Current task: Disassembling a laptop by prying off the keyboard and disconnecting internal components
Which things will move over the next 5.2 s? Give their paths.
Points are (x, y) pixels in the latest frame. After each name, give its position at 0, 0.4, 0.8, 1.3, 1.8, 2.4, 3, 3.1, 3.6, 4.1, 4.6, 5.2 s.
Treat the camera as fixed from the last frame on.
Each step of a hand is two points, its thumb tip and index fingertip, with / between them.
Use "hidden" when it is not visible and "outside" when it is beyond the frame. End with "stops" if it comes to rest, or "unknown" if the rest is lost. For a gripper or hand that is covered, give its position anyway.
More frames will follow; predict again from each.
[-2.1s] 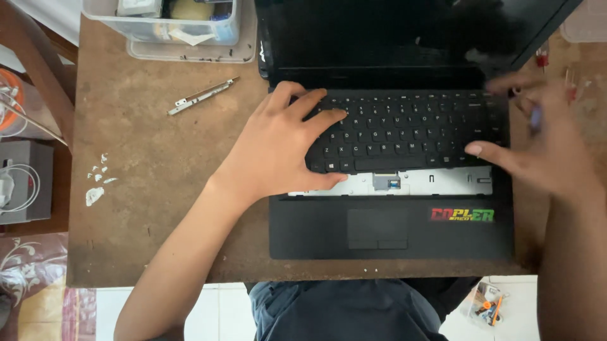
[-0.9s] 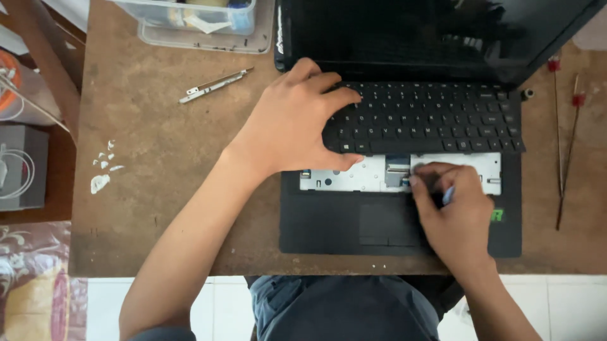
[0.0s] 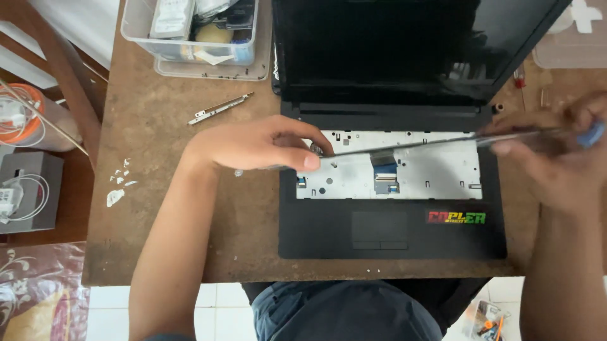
black laptop keyboard with silver back: (408, 147) (405, 145) (409, 135) (136, 47) outside (240, 30) (236, 28) (237, 35) (230, 44) stops
blue plastic pry pick: (591, 134) (573, 115) (574, 124) (602, 129) (587, 129) (569, 136) (515, 130) (514, 135) (512, 152) (506, 150) (504, 149) hidden
left hand: (320, 161)/(332, 159) (296, 152)/(315, 128) (308, 123)/(316, 100) (2, 65)/outside (156, 70)/(180, 37) (213, 92)/(220, 68) (210, 103)/(232, 75) (215, 94)/(238, 67) (265, 159)/(277, 148) (275, 147)/(276, 134) (290, 166)/(273, 132) (290, 196)/(291, 184)
right hand: (491, 145)/(554, 129) (500, 110)/(556, 119) (509, 115)/(559, 131) (572, 104)/(578, 115) (563, 103)/(568, 117) (528, 108)/(549, 128) (479, 124)/(501, 129) (505, 121)/(500, 134) (502, 155)/(503, 151) (500, 160)/(505, 150) (500, 162)/(500, 162) (450, 186)/(455, 185)

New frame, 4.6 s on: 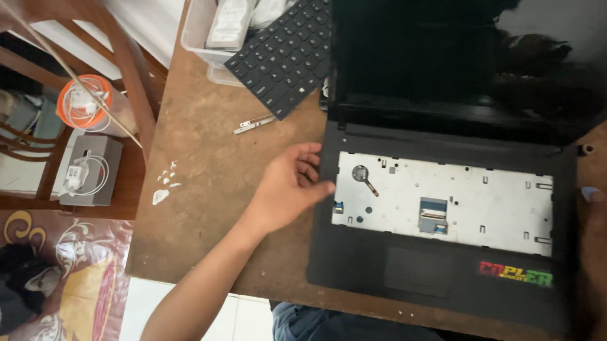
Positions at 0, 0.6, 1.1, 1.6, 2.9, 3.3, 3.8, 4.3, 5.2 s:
left hand: (332, 189)/(317, 150) (328, 220)/(331, 209) (333, 217)/(331, 206) (322, 211)/(331, 207) (340, 205)/(351, 161) (339, 204)/(359, 167) (324, 182)/(328, 153) (327, 182)/(331, 165) (345, 185)/(343, 182)
right hand: (581, 206)/(580, 204) (514, 231)/(520, 229) (513, 230)/(526, 221) (515, 231)/(530, 221) (506, 226)/(517, 217) (511, 227)/(518, 221) (494, 239)/(495, 226) (454, 245)/(451, 232) (450, 223)/(453, 223)

